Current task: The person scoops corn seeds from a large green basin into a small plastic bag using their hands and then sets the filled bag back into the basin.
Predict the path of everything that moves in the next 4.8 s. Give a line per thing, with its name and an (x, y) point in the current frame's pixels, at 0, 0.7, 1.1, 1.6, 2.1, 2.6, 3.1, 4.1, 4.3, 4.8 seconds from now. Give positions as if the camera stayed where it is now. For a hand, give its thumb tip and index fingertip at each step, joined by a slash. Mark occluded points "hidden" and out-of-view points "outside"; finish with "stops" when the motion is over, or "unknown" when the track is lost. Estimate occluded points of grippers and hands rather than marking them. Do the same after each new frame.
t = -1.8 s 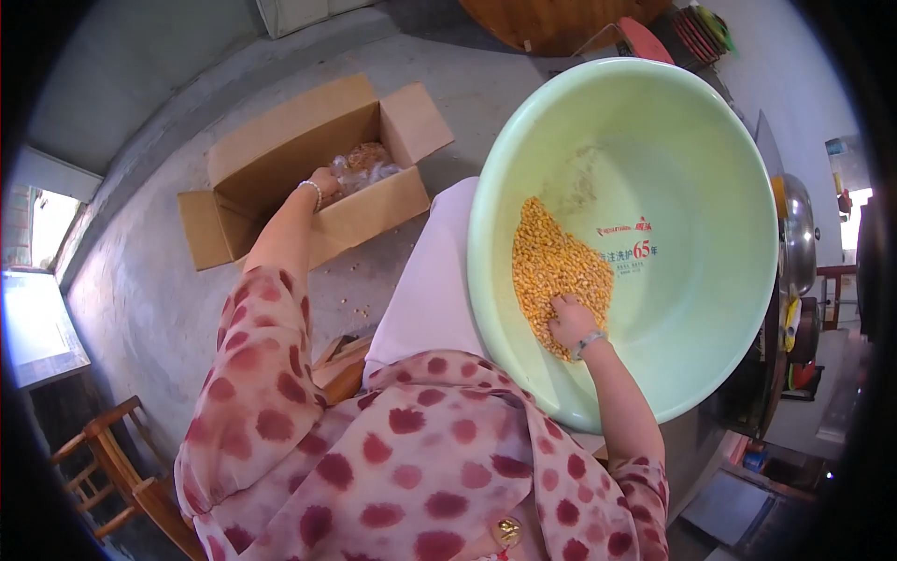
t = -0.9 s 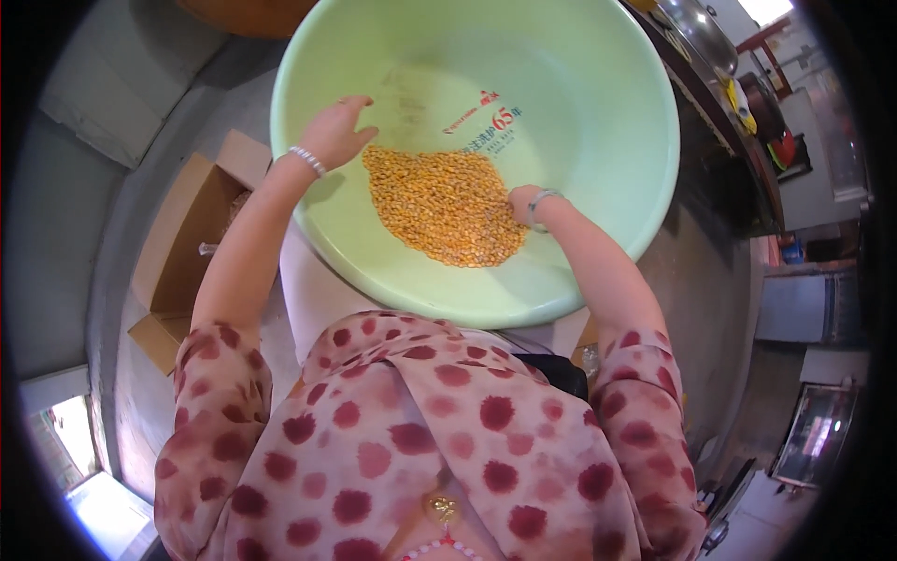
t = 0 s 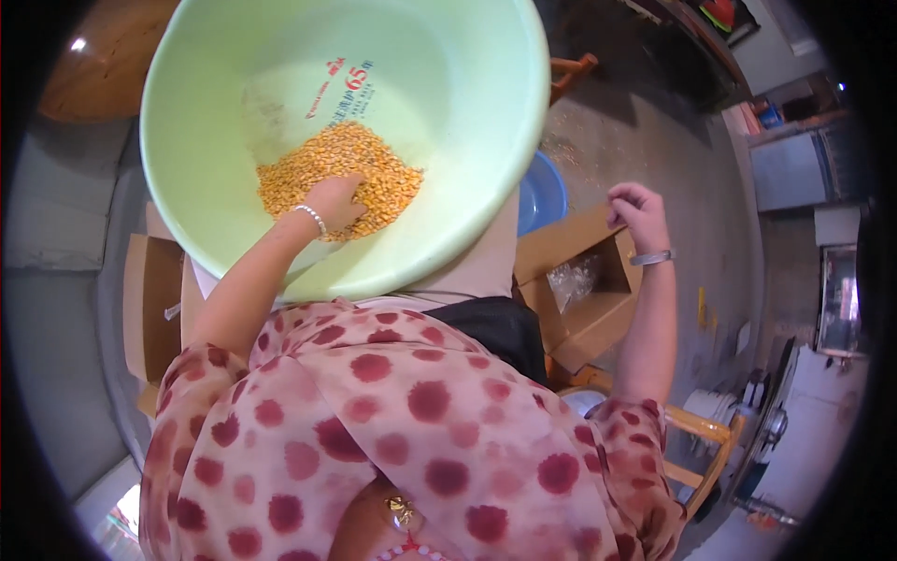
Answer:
clear plastic bag: (569, 283) (550, 286) (576, 282) (598, 283) (587, 263) (349, 144) (323, 141) (280, 180) (270, 174) (256, 175)
left hand: (360, 209)/(357, 184) (340, 216)/(338, 192) (335, 202)/(335, 177) (357, 174)/(360, 156) (505, 242)/(529, 161) (275, 121)/(291, 129) (229, 158)/(240, 163) (213, 147)/(256, 130) (205, 148)/(253, 123) (165, 171)/(207, 139)
right hand: (614, 201)/(610, 194) (554, 273)/(552, 272) (605, 270)/(602, 277) (635, 259)/(632, 258) (611, 213)/(601, 204) (453, 94)/(445, 91) (438, 61)/(432, 63) (328, 134)/(347, 157) (369, 121)/(382, 119) (313, 121)/(306, 114)

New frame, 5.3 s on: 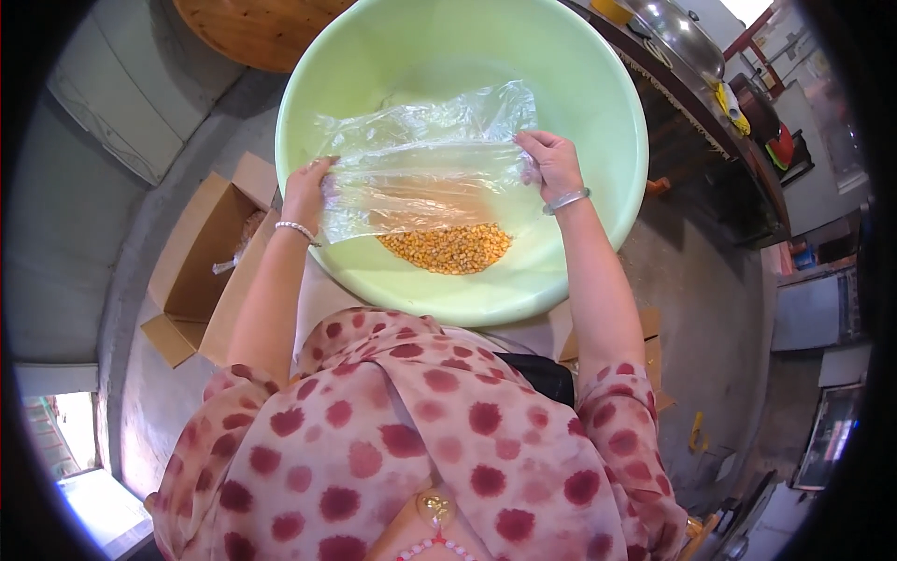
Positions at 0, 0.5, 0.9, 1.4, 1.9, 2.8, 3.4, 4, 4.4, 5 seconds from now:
clear plastic bag: (428, 165) (435, 175) (427, 196) (447, 209) (445, 227) (438, 212) (473, 220) (480, 228) stops
left hand: (322, 159)/(337, 159) (343, 171)/(349, 173) (392, 179)/(383, 186) (414, 179)/(412, 178) (433, 185)/(429, 185) (425, 153)/(417, 147) (468, 193)/(461, 196) (476, 195)/(473, 204) (474, 199)/(471, 204) (484, 201)/(468, 211)
right hand: (518, 138)/(515, 140) (541, 138)/(530, 137) (482, 139)/(479, 89) (480, 164)/(473, 163) (451, 184)/(444, 177) (457, 199)/(467, 198) (476, 200)/(472, 201) (489, 203)/(485, 206) (495, 199)/(488, 204) (493, 215)/(490, 207)

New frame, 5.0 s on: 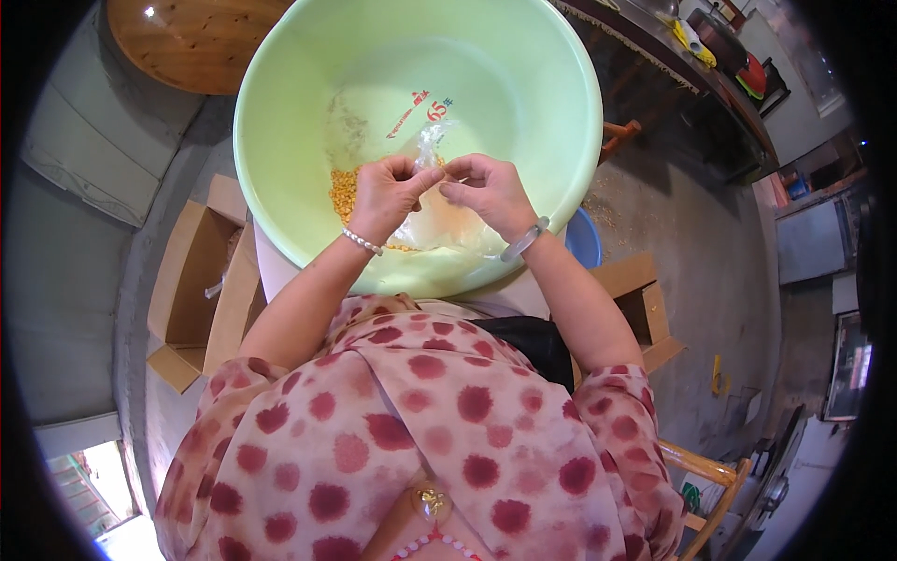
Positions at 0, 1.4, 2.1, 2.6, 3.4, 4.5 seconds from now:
clear plastic bag: (443, 203) (435, 196) (426, 189) (417, 170) (429, 162) (428, 176)
left hand: (437, 171)/(423, 185) (432, 173)/(432, 177) (419, 162)/(421, 168) (435, 176)/(435, 181) (366, 154)/(366, 164) (403, 126)/(411, 132)
right hand: (447, 183)/(444, 177) (453, 192)/(451, 186) (445, 190)/(446, 190) (439, 194)/(441, 188) (495, 151)/(492, 155) (448, 198)/(454, 168)

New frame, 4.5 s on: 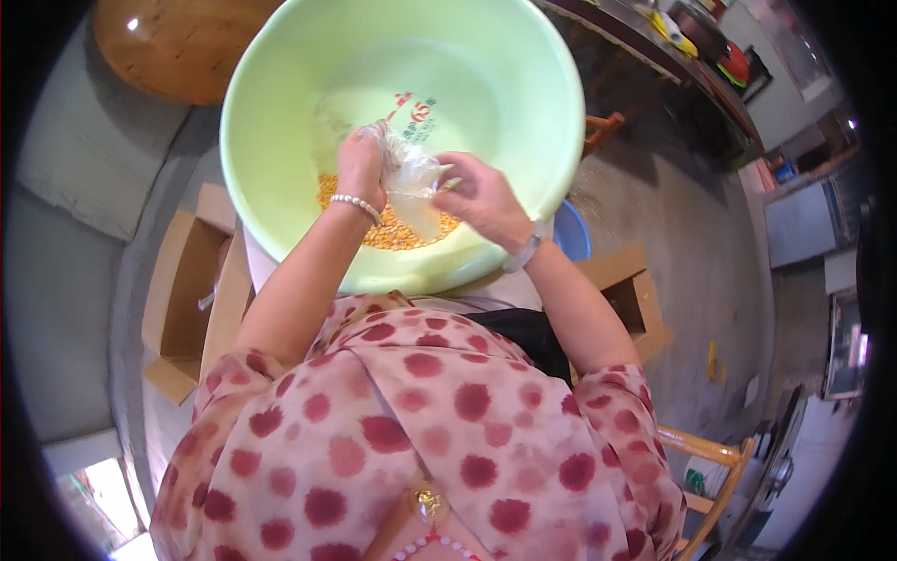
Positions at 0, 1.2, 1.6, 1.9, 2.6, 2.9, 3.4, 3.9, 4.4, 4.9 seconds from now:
clear plastic bag: (409, 175) (416, 142) (418, 155) (454, 155) (474, 176) (475, 170) (479, 194) (462, 212) (449, 209) (448, 206)
crumpled clear plastic bag: hidden (565, 459) (565, 459) (565, 459) (565, 459) (565, 459) (565, 459) (565, 459) (562, 449) (594, 460)
left hand: (383, 128)/(391, 134) (393, 139)/(397, 140) (376, 129)/(382, 133) (405, 133)/(408, 139) (440, 173)/(436, 174) (406, 144)/(418, 144) (427, 162)/(433, 164) (412, 152)/(424, 155) (401, 155)/(412, 156) (404, 149)/(415, 151)
right hand: (430, 195)/(435, 166) (455, 140)/(456, 144) (457, 156)/(445, 142) (511, 157)/(500, 150) (521, 154)/(512, 147) (533, 178)/(523, 167) (566, 202)/(554, 208) (586, 431)/(607, 412) (539, 459)/(565, 438) (650, 436)/(658, 435)

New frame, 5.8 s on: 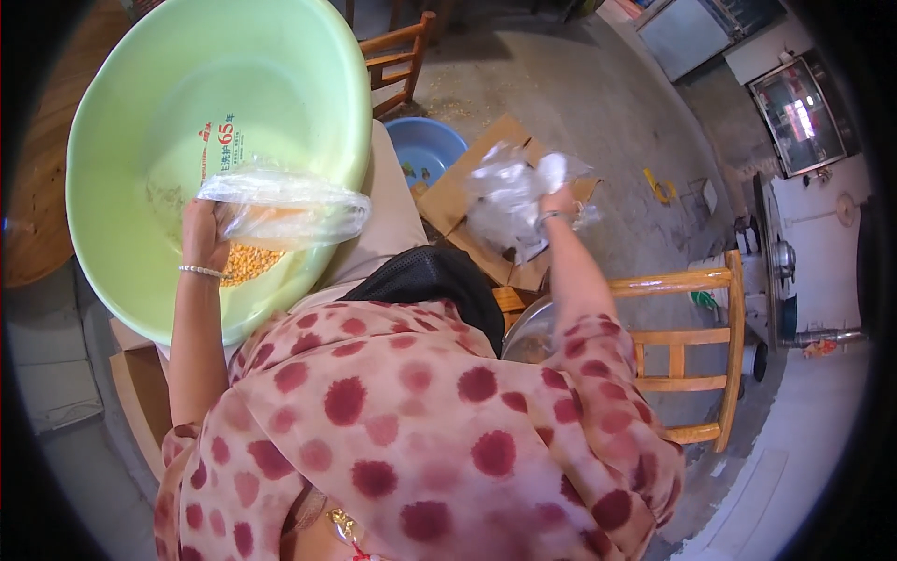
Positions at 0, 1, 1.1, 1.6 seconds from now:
crumpled clear plastic bag: (519, 199) (492, 194) stops
right hand: (538, 193)/(551, 190) (512, 351)/(513, 350) (507, 342)/(506, 337) (527, 203)/(530, 193)

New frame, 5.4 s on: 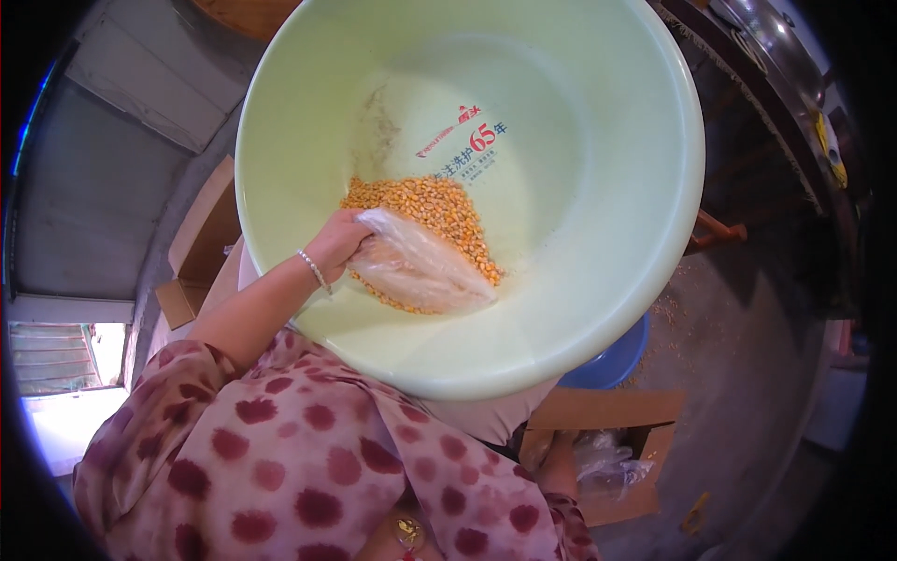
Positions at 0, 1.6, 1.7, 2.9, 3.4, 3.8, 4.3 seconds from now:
clear plastic bag: (421, 262) (413, 265) (411, 259) (403, 261) (406, 224) (412, 225) (417, 228)
crumpled clear plastic bag: (608, 464) hidden hidden hidden hidden hidden (595, 395)
left hand: (378, 225)/(387, 230) (379, 227)/(381, 237) (374, 221)/(381, 228) (368, 224)/(372, 231) (361, 200)/(372, 200) (380, 205)/(388, 203) (392, 219)/(399, 213)

